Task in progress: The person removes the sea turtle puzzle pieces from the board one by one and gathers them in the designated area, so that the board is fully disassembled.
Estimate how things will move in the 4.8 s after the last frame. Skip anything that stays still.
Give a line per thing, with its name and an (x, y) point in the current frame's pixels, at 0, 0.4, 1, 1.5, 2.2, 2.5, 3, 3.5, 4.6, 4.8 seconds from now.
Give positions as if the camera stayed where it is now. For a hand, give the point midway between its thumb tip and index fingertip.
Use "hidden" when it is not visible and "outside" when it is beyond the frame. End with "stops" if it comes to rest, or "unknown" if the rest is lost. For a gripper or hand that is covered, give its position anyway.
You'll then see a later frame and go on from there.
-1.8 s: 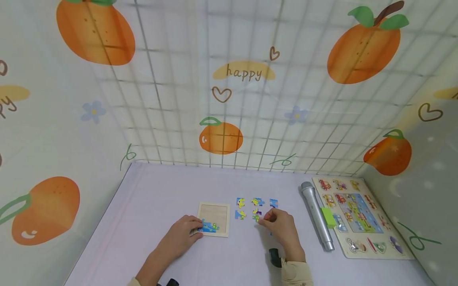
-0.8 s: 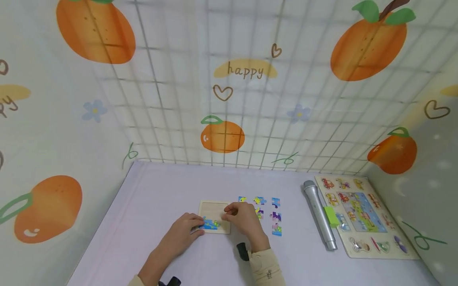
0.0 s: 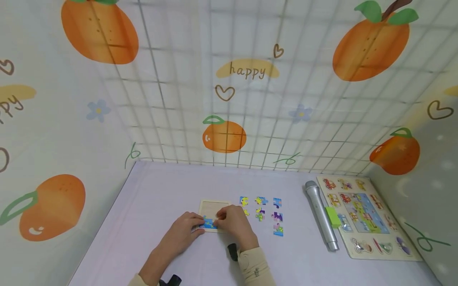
blue and green puzzle edge piece: (214, 225) (214, 225) (214, 225) (213, 225) (213, 225) (213, 225) (216, 223) (229, 223) (254, 226) (256, 228)
right hand: (214, 220) (213, 222) (211, 224) (214, 222) (215, 221) (214, 220) (219, 218) (233, 219) (258, 223) (259, 224)

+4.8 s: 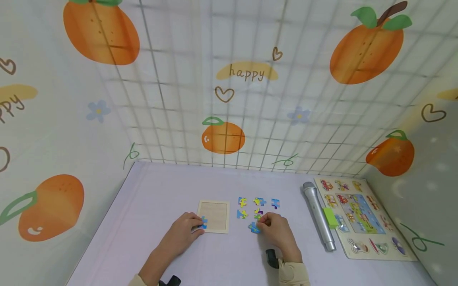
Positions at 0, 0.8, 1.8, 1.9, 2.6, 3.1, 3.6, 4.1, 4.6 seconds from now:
right hand: (258, 224) (260, 226) (261, 226) (261, 226) (261, 226) (254, 221) (236, 217) (222, 218) (208, 218)

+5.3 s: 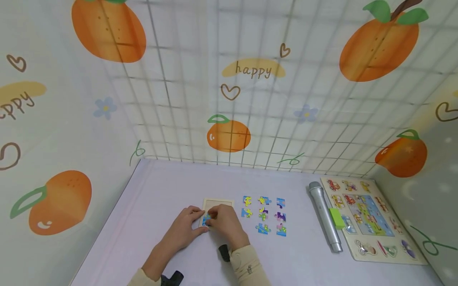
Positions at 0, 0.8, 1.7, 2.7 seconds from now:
blue puzzle corner piece: (206, 221) (206, 222) (229, 221) (245, 228)
right hand: (206, 218) (205, 216) (227, 213) (243, 221)

